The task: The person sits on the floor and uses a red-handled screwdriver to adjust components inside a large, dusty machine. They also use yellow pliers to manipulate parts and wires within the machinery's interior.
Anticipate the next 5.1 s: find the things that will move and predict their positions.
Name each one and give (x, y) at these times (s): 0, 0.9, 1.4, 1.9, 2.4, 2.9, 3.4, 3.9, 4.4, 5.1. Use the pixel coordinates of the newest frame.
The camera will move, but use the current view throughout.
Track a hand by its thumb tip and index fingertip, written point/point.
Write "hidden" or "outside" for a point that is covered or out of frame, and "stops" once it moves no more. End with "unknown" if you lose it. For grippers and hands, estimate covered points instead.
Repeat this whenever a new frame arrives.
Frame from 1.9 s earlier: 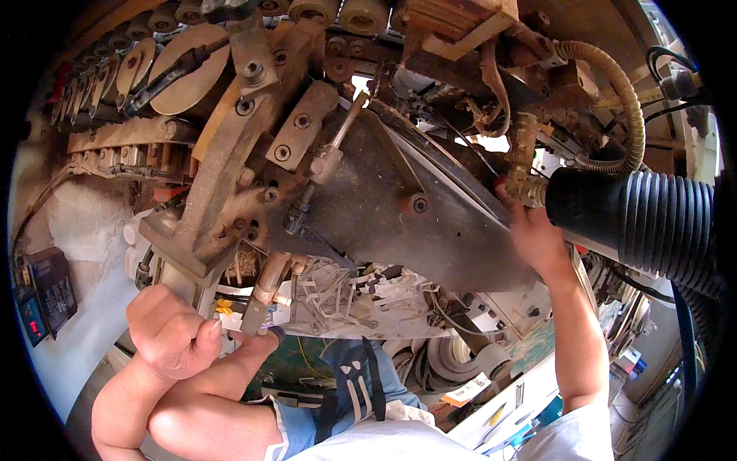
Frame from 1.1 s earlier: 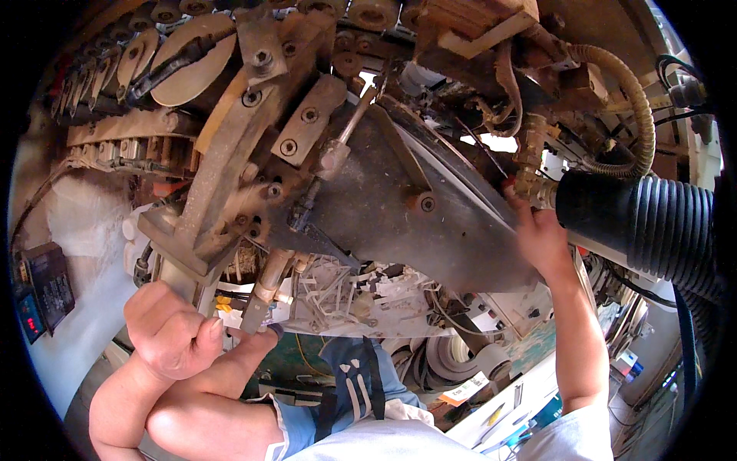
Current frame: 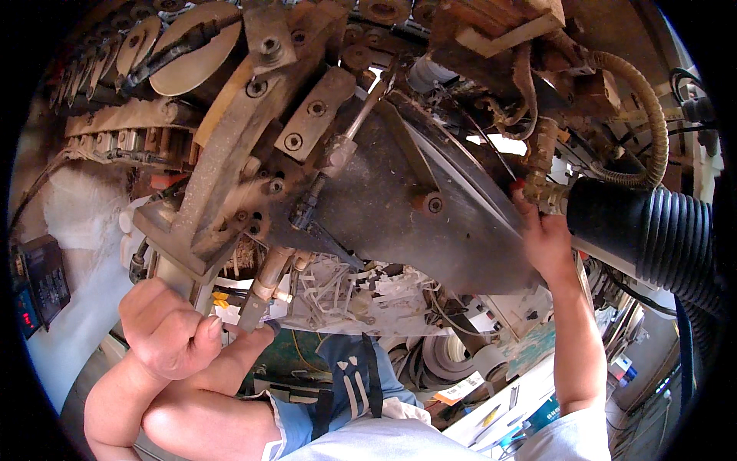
red-handled screwdriver: (515, 181) (522, 182) (528, 184) (528, 183) (526, 181) (527, 183) (527, 182) (535, 182) (538, 182) (542, 181)
left hand: (219, 313)/(195, 325) (218, 312)/(194, 326) (220, 314)/(195, 325) (220, 317)/(192, 327) (219, 318)/(193, 327) (217, 317)/(193, 326) (219, 317)/(194, 325) (252, 313)/(202, 323) (214, 319)/(188, 329) (214, 316)/(190, 328)

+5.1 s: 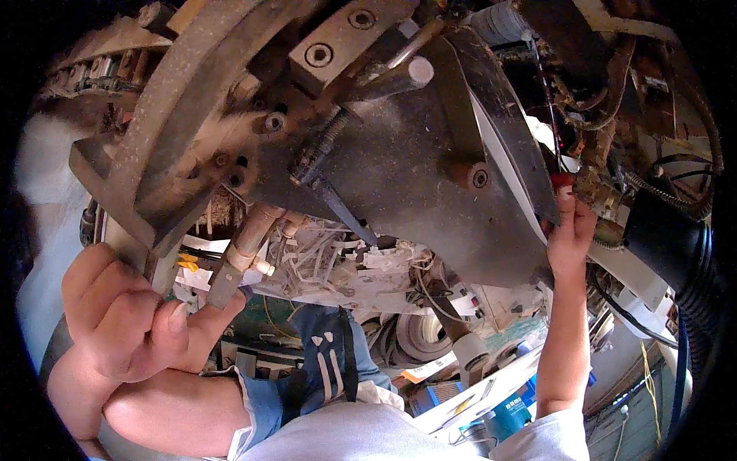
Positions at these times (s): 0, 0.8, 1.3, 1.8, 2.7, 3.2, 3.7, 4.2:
red-handled screwdriver: (561, 174) (560, 172) (559, 172) (560, 173) (555, 173) (584, 270) (421, 366) (409, 339)
left hand: (173, 298)/(143, 313) (177, 302)/(141, 318) (175, 299)/(142, 314) (179, 301)/(145, 314) (186, 287)/(152, 305) (274, 370)/(242, 380) (351, 289)/(343, 286) (343, 254)/(340, 254)
right hand: (556, 194)/(550, 187) (564, 189)/(549, 202) (566, 187)/(549, 202) (564, 188)/(550, 202) (554, 182)/(543, 192) (582, 280)/(580, 277) (414, 373)/(416, 370) (402, 349)/(406, 340)

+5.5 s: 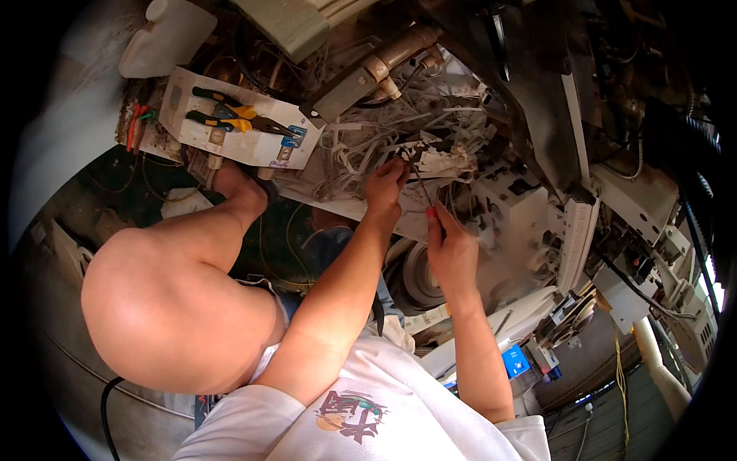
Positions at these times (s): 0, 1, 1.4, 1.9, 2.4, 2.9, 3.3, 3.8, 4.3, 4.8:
red-handled screwdriver: (431, 209) (502, 283) (588, 251) (580, 119) (569, 112) (562, 108) stops
left hand: (397, 161)/(400, 158) (458, 171)/(443, 185) (379, 227)/(364, 220) (114, 372)/(112, 368) (123, 360)/(126, 366) (83, 268)/(80, 254) (184, 88)/(163, 88) (197, 66)/(157, 76) (196, 67)/(170, 66) (212, 56)/(175, 62)
right hand: (435, 216)/(438, 203) (523, 293)/(490, 277) (590, 256)/(577, 252) (582, 128)/(576, 124) (559, 116)/(566, 100) (566, 125)/(573, 117) (568, 126)/(573, 113) (572, 124)/(570, 111) (574, 124)/(573, 110) (568, 128)/(572, 115)

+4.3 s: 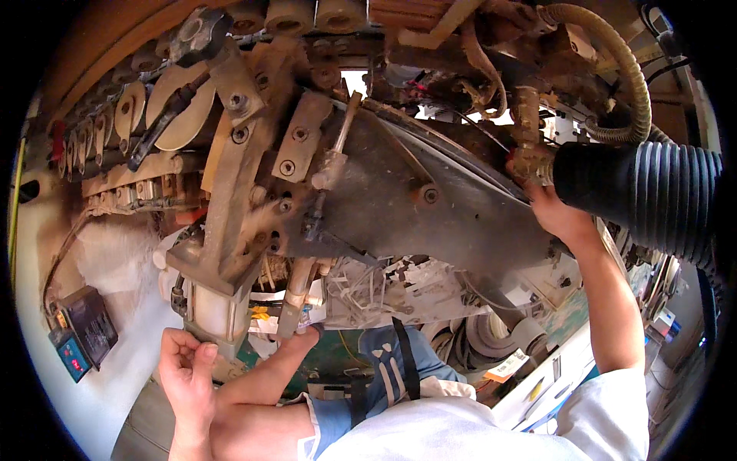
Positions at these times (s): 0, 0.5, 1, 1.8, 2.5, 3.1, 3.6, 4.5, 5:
right hand: (527, 176)/(521, 158) (527, 179)/(525, 159) (528, 180)/(528, 161) (529, 181)/(533, 158) (530, 184)/(535, 158) (530, 188)/(538, 164) (534, 187)/(540, 158) (531, 188)/(540, 161) (534, 190)/(540, 170)

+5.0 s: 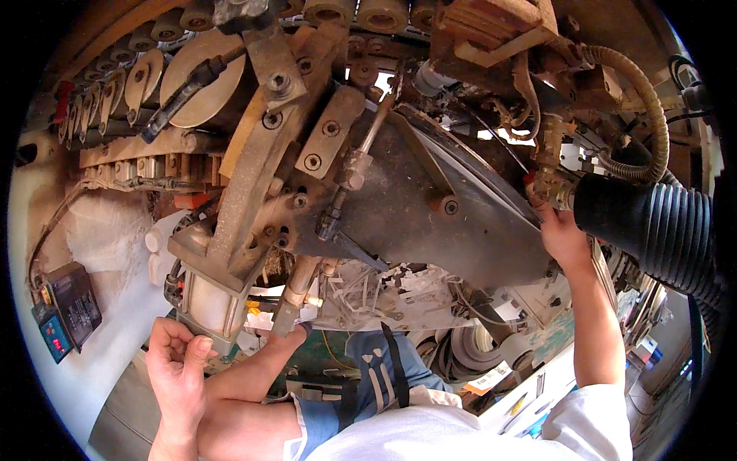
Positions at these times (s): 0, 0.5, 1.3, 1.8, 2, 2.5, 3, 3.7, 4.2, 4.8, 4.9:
red-handled screwdriver: (529, 175) (529, 175) (526, 174) (523, 175) (523, 175) (524, 170) (522, 170) (517, 168) (543, 187) (536, 351) (481, 359)
left hand: (205, 336)/(190, 341) (205, 337)/(189, 343) (206, 336)/(191, 342) (206, 336)/(193, 340) (206, 337)/(193, 340) (206, 334)/(192, 338) (206, 334)/(192, 338) (210, 320)/(197, 324) (212, 317)/(196, 316) (211, 315)/(196, 314) (219, 322)/(205, 323)
right hand: (534, 209)/(542, 191) (533, 208)/(538, 182) (534, 207)/(539, 189) (539, 201)/(526, 185) (537, 197)/(530, 186) (539, 210)/(535, 179) (543, 209)/(526, 183) (518, 176)/(517, 169) (542, 203)/(548, 186) (532, 360)/(535, 351) (483, 366)/(489, 359)

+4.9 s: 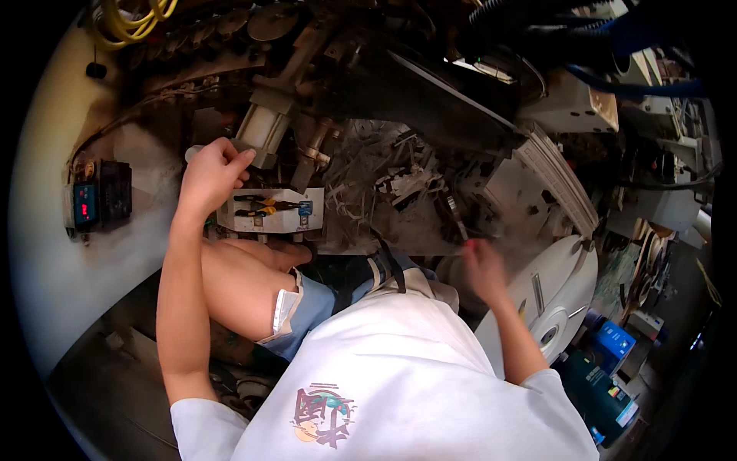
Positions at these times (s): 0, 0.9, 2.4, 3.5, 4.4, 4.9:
red-handled screwdriver: (468, 242) (420, 225) (418, 250) (456, 248) (514, 215) (470, 86)
left hand: (256, 156)/(242, 168) (350, 218)/(343, 208) (386, 209)/(385, 207) (387, 237)/(392, 209) (267, 229)/(271, 232) (314, 255)/(296, 256)
right hand: (470, 246)/(475, 244) (427, 228)/(416, 233) (418, 252)/(415, 257) (454, 263)/(463, 248) (509, 229)/(517, 210) (465, 99)/(472, 81)

